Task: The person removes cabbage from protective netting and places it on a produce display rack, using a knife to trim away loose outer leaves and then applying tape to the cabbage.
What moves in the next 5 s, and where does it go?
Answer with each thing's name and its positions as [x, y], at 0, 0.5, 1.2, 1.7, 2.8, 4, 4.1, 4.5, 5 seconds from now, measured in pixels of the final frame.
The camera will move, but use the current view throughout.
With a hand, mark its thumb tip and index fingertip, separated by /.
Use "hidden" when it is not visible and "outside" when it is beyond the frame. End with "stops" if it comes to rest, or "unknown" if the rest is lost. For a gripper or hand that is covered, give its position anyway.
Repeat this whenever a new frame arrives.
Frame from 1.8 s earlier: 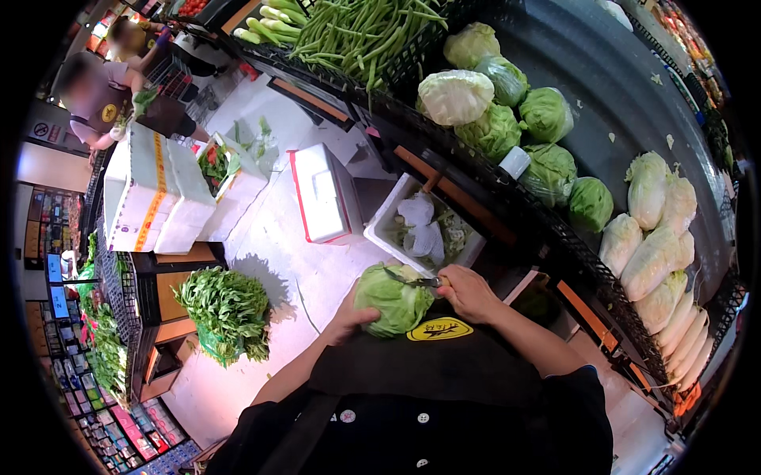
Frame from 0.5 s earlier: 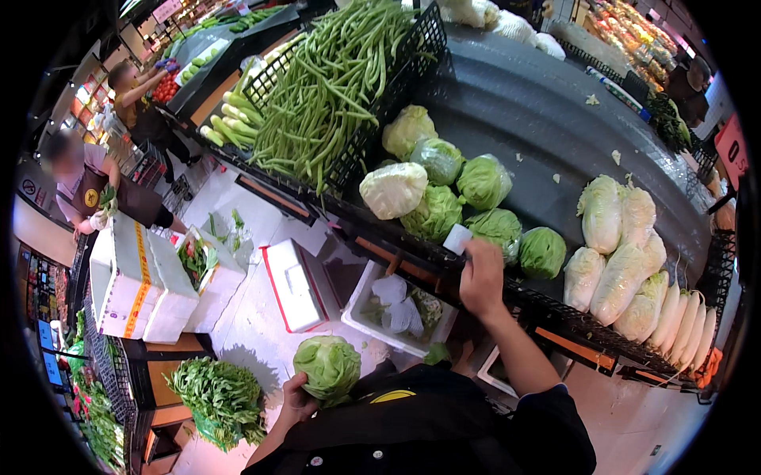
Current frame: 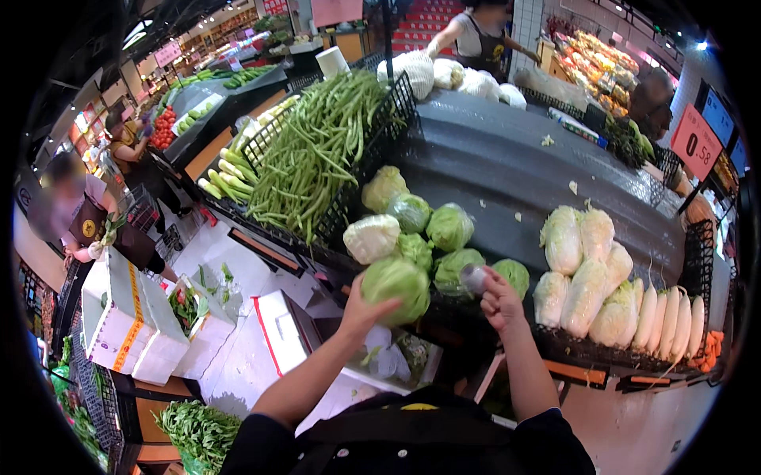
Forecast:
green cabbage head: [395, 289] [436, 261] [436, 261] [436, 261] [445, 319] [480, 370] [484, 374] [493, 395] [510, 336]
roll of clear tape: [473, 279] [483, 305] [442, 312] [448, 311] [471, 252] [486, 301] [485, 307] [493, 306] [498, 260]
left hand: [398, 304]/[375, 270] [446, 290]/[441, 255] [410, 243]/[405, 242] [394, 222]/[391, 221] [443, 337]/[424, 284] [453, 339]/[490, 344] [458, 343]/[501, 346] [465, 364]/[523, 374] [490, 319]/[511, 292]
right hand: [487, 277]/[486, 269] [482, 322]/[500, 287] [446, 320]/[448, 284] [453, 306]/[453, 294] [541, 234]/[485, 222] [493, 316]/[493, 289] [495, 319]/[494, 294] [507, 320]/[514, 292] [491, 279]/[493, 269]

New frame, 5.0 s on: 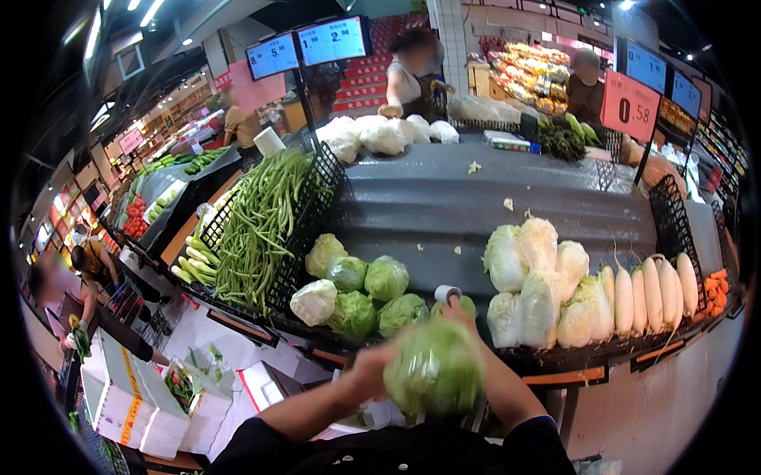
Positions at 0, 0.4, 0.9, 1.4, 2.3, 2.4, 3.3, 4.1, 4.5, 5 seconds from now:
green cabbage head: [433, 368] [444, 285] stops
green cabbage head: hidden hidden hidden hidden outside outside hidden [334, 444] [369, 424] [345, 422]
roll of clear tape: [447, 296] [481, 318] [370, 322] [369, 328] stops
white foam net sleeve: hidden hidden hidden hidden outside outside hidden [347, 417] [380, 380] [376, 408]
left hand: [400, 357]/[433, 328] [440, 307]/[456, 287] [351, 387]/[354, 380] [345, 406]/[352, 401] outside outside [514, 459]/[525, 458] [312, 422]/[358, 406] [338, 395]/[355, 390] [302, 397]/[328, 400]
right hand: [440, 316]/[439, 306] [469, 332]/[472, 328] [375, 334]/[367, 321] [451, 464]/[454, 457] outside outside outside/[489, 471] [340, 421]/[352, 417] [376, 380]/[366, 387] [367, 376]/[359, 380]

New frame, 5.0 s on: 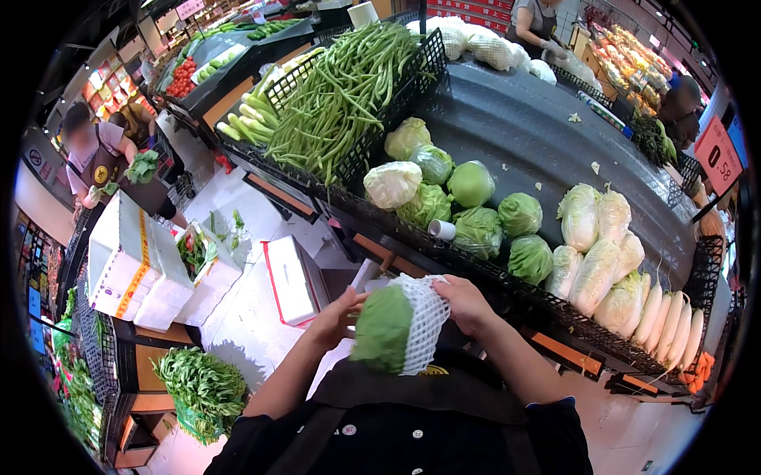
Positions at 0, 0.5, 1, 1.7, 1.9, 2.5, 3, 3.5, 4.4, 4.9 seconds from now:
green cabbage head: [390, 327] [304, 340] [330, 335] [357, 342] [373, 345] [362, 344] [350, 295] [368, 272] [355, 298] [344, 329]
white foam net sleeve: [422, 318] [427, 282] [396, 319] stops
loose outer cabbage leaves: hidden hidden hidden [329, 320] [368, 288] [438, 291] [402, 336] [376, 335] [436, 282] [475, 359]
left hand: [353, 287]/[374, 296] [320, 329]/[324, 312] [325, 314]/[346, 305] [368, 313]/[386, 305] [367, 297]/[385, 300] [327, 323]/[367, 305] [312, 271]/[349, 264] [332, 258]/[362, 248] [315, 280]/[349, 266] [323, 302]/[357, 299]
right hand: [433, 281]/[421, 282] [418, 251]/[411, 254] [345, 343]/[326, 286] [348, 329]/[353, 317] [392, 264]/[394, 269] [468, 250]/[470, 259] [376, 318]/[377, 259] [373, 313]/[365, 296] [459, 275]/[475, 259] [485, 353]/[498, 348]

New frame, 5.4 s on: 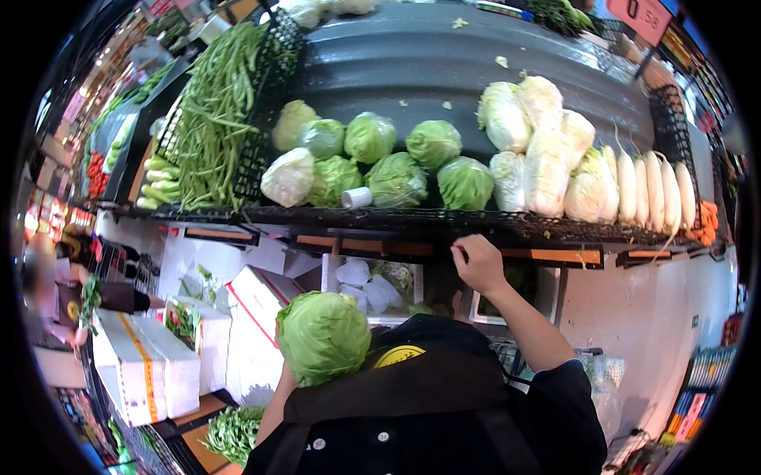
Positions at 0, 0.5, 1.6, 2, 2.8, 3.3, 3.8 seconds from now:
green cabbage head: [323, 336] [307, 379] [314, 366] [317, 360] [326, 366] hidden hidden
small knife with wooden handle: hidden hidden [386, 310] [341, 329] [440, 279] [493, 172] hidden
left hand: [279, 324]/[306, 303] [268, 384]/[284, 359] unknown
right hand: [457, 250]/[460, 250] [381, 272]/[383, 251] [373, 319]/[372, 301] [350, 340]/[362, 326] [440, 287]/[446, 274] [485, 190]/[495, 191] [406, 193]/[401, 179]

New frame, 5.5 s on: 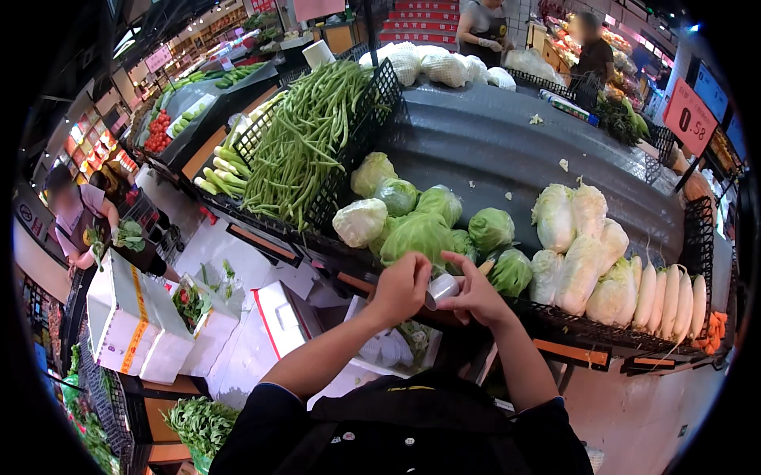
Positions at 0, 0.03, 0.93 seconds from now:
roll of clear tape: [441, 291] [441, 287] [450, 312]
left hand: [424, 265]/[421, 263] [424, 257]/[420, 255] [423, 273]/[439, 223]
right hand: [442, 305]/[445, 258] [445, 305]/[446, 253] [454, 309]/[444, 298]

